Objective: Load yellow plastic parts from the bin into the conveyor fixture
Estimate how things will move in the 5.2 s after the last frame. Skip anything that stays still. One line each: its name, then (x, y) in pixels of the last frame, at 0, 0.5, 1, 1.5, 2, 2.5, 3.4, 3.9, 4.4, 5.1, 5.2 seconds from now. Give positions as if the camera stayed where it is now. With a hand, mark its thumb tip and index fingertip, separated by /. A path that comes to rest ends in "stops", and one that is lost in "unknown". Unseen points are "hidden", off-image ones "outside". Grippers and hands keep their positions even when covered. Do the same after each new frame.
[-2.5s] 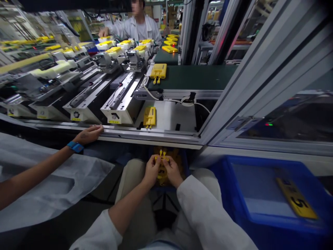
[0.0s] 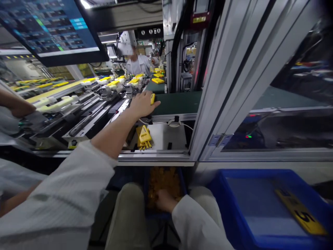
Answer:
yellow plastic housing with two prongs: (151, 99) (164, 117) (154, 189) (157, 193) (160, 184) (159, 184) (162, 186) (144, 138) stops
small yellow plastic cover: hidden (159, 191) (169, 171) (161, 180) hidden hidden hidden hidden hidden hidden hidden
left hand: (159, 103)/(152, 96) (164, 127)/(167, 120) (154, 180)/(153, 176) (158, 183)/(158, 177) (159, 182)/(159, 179) (157, 179)/(157, 180) (154, 189)/(160, 184) (135, 144)/(140, 141) (152, 189)/(154, 186) (152, 185)/(154, 181) (153, 185)/(155, 182)
right hand: (157, 202)/(155, 201) (156, 192)/(153, 190) (172, 173)/(171, 171) (162, 181)/(160, 180) (161, 180)/(159, 179) (159, 183)/(157, 180) (170, 173)/(163, 177) (160, 180)/(159, 183) (164, 199)/(161, 186) (162, 192)/(157, 192) (161, 192)/(157, 191)

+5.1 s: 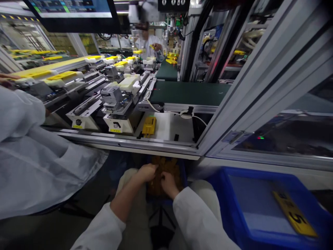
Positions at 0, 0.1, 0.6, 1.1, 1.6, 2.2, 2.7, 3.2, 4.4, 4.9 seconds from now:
left hand: (155, 173)/(157, 169) (156, 172)/(157, 170) (159, 171)/(158, 170) (157, 172)/(157, 170) (155, 174)/(158, 172) (156, 175)/(158, 173) (157, 173)/(158, 173) (158, 173)/(159, 172) (159, 173)/(159, 172) (160, 177)/(160, 172)
right hand: (164, 180)/(159, 179) (163, 180)/(159, 179) (163, 174)/(164, 172) (160, 174)/(163, 173) (162, 173)/(165, 171) stops

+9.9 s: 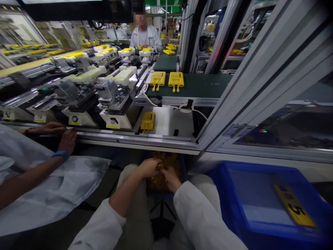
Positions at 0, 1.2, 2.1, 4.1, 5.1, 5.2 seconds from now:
yellow plastic housing with two prongs: (176, 79) (176, 79) (176, 79) (182, 96) (165, 195) (165, 195)
left hand: (158, 171)/(162, 165) (160, 172)/(162, 166) (161, 172)/(163, 163) (176, 104)/(186, 92) (170, 188)/(170, 175) (170, 188)/(169, 175)

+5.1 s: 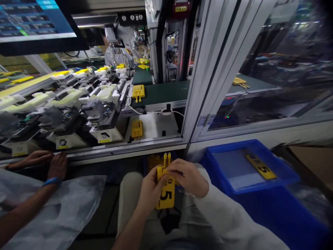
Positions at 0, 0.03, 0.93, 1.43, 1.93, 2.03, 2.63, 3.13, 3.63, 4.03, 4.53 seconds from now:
yellow plastic housing with two prongs: (166, 187) (166, 187) (162, 171) (147, 140) (139, 128) stops
yellow plastic housing with two prongs: (138, 91) (138, 91) (138, 91) (138, 91) (138, 91) (138, 91) (156, 105) (166, 177) (155, 188) (153, 193) (150, 197)
small yellow plastic cover: hidden hidden hidden (170, 169) (168, 166) (167, 165) (165, 162) (173, 160) (159, 171) (157, 173) (148, 183)
left hand: (167, 175)/(165, 167) (167, 175)/(165, 167) (159, 162)/(162, 165) (147, 141)/(151, 138) (141, 124)/(145, 124) (146, 111)/(147, 110) (157, 113)/(160, 105) (165, 167)/(162, 163) (156, 178)/(154, 170) (152, 183)/(152, 174) (149, 186)/(150, 178)
right hand: (171, 172)/(166, 172) (171, 172)/(166, 172) (165, 167)/(164, 164) (164, 158)/(164, 161) (166, 164)/(168, 164) (165, 165)/(165, 162) (166, 159)/(166, 159) (178, 160)/(178, 158) (164, 172)/(161, 169) (158, 176)/(155, 170) (150, 183)/(147, 182)

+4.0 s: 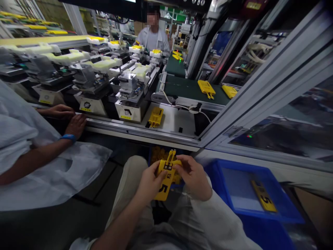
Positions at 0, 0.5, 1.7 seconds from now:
yellow plastic housing with two prongs: (164, 180) (161, 183) (176, 159)
small yellow plastic cover: (176, 163) (165, 169) hidden
left hand: (167, 171)/(166, 162) (165, 172)/(165, 165) (175, 157)/(175, 154)
right hand: (177, 166)/(175, 159) (168, 169)/(165, 168) (181, 158)/(174, 154)

